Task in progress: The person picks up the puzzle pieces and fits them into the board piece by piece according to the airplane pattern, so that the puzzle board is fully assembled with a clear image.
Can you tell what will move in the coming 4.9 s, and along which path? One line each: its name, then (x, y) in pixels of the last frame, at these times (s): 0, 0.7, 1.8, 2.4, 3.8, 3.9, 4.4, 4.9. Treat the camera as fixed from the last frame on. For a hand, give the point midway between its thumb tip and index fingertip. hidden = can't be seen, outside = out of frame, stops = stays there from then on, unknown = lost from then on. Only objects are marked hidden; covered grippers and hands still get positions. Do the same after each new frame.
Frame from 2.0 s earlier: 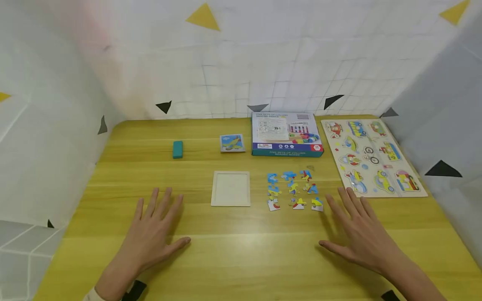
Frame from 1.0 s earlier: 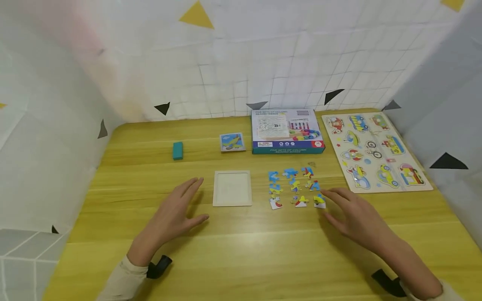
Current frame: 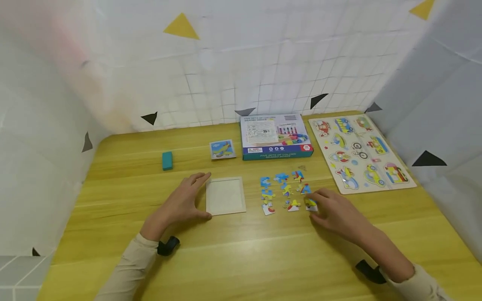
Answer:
yellow, blue and white corner puzzle piece: (311, 206) (311, 206) (308, 203) (299, 203) (269, 201) (265, 200) (255, 198) (245, 195)
right hand: (312, 207) (313, 206) (310, 205) (300, 202) (266, 200) (263, 199) (254, 198) (245, 195)

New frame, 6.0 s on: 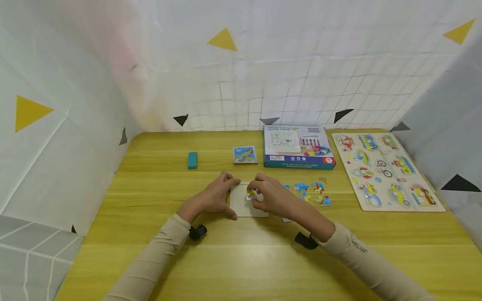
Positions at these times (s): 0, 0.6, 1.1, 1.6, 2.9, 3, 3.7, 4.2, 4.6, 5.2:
yellow, blue and white corner puzzle piece: (253, 195) (256, 203) (259, 207) stops
right hand: (255, 197) (260, 205) (263, 210) (263, 211) (277, 205) (278, 206) (287, 216) stops

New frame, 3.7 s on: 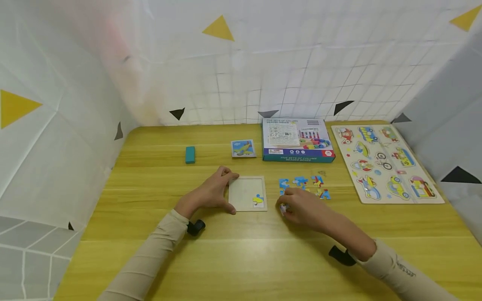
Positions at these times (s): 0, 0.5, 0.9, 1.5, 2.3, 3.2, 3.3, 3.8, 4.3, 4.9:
white and red corner puzzle piece: (284, 209) (283, 209) (283, 210) (283, 211) (283, 210) (283, 211) (283, 212) (281, 214) (279, 220) (278, 216)
right hand: (286, 211) (285, 212) (284, 214) (283, 213) (290, 210) (286, 214) (285, 214) (285, 217) (282, 222) (281, 220)

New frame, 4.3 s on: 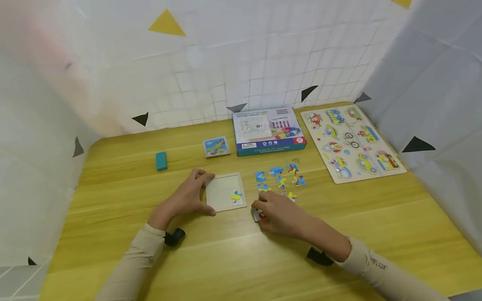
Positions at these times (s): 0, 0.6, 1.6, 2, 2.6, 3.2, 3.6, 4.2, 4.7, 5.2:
white and red corner puzzle piece: (258, 215) (257, 211) (234, 207) (227, 206) (218, 203) stops
right hand: (262, 216) (260, 215) (237, 209) (230, 208) (222, 205) (219, 204) (218, 204) (232, 193) (248, 189) (260, 191)

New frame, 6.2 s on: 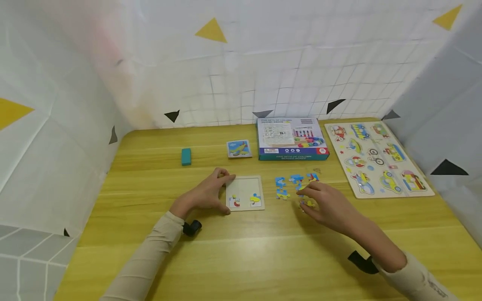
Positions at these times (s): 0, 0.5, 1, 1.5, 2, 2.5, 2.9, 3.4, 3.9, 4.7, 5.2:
yellow, red and white edge puzzle piece: (307, 204) (308, 206) (307, 208) (307, 209) (300, 206) (291, 204) (283, 200) (272, 199) (259, 201) (248, 204) (247, 205)
right hand: (304, 201) (311, 210) (310, 211) (311, 212) (304, 209) (295, 206) (287, 203) (274, 203) (262, 205) (251, 207) (250, 208)

